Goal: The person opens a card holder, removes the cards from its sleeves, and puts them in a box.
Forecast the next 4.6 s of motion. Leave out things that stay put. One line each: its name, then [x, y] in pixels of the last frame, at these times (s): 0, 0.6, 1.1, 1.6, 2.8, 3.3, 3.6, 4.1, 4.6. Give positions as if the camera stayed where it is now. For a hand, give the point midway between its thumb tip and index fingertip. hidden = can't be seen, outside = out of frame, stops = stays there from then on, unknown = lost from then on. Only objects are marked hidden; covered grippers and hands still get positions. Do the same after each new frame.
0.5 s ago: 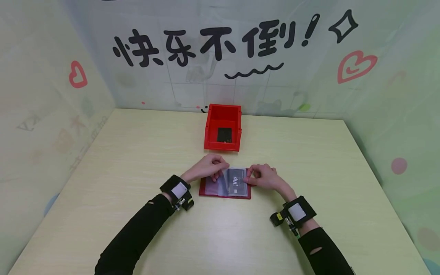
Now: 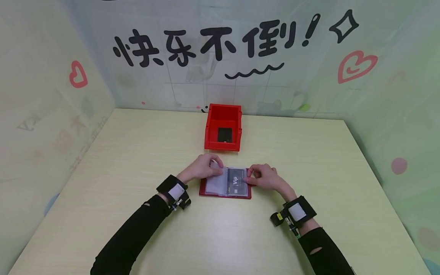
black VIP card: [236, 182] [236, 182] [236, 182] [236, 182] [234, 182] [234, 181] [232, 182] [227, 181] [220, 181]

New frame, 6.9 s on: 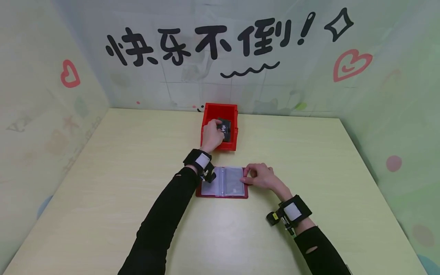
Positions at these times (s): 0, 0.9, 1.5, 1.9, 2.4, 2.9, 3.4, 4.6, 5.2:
left hand: [219, 127] [223, 140] [225, 140] [227, 163] [227, 169] [226, 169] [225, 167] [216, 169] [219, 169]

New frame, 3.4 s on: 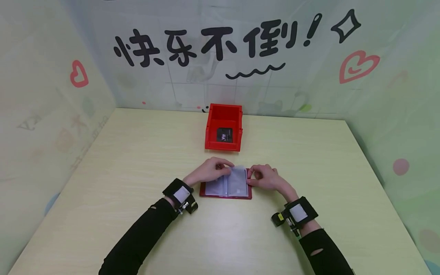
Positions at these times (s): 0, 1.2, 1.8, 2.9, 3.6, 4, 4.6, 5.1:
plain black card: hidden [238, 183] [238, 183] [238, 183] [237, 184] [237, 183] [231, 183] [227, 182]
left hand: [229, 168] [220, 169] [223, 170] [226, 169] [228, 171] [226, 170] stops

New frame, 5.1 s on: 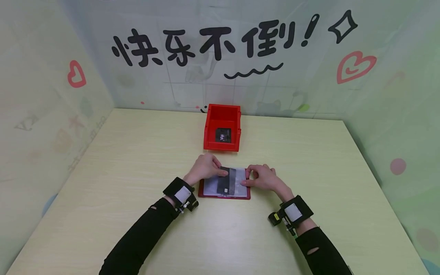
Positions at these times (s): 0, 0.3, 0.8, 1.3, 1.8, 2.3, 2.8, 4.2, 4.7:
plain black card: [225, 181] [219, 180] [215, 178] [217, 169] [219, 150] [222, 137] [224, 130] [226, 133] [223, 135]
left hand: [222, 170] [218, 167] [216, 165] [216, 159] [217, 145] [218, 135] [219, 129] [226, 135] [228, 161]

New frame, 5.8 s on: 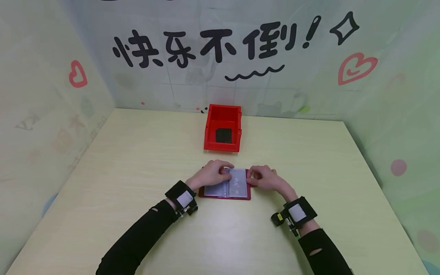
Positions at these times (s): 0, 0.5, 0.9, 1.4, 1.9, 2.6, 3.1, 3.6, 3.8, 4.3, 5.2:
black VIP card: hidden [238, 184] [238, 184] [238, 184] [238, 184] [238, 184] [237, 184] [238, 184] [236, 184] [232, 183] [218, 173]
left hand: [230, 171] [229, 167] [226, 169] [220, 172] [221, 172] [226, 174] [227, 173] [226, 177] [225, 176] [223, 179] [214, 167]

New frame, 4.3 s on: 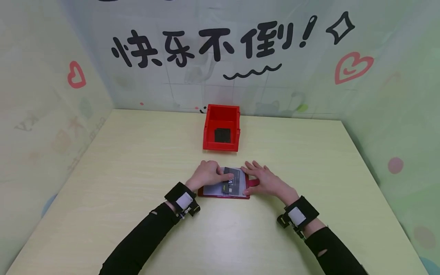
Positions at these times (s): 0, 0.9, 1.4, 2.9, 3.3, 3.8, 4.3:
black VIP card: [231, 181] [217, 172] [219, 143] [222, 131] [224, 133] stops
left hand: [222, 177] [213, 166] [212, 136] [225, 138] [227, 138] [230, 173] [231, 175]

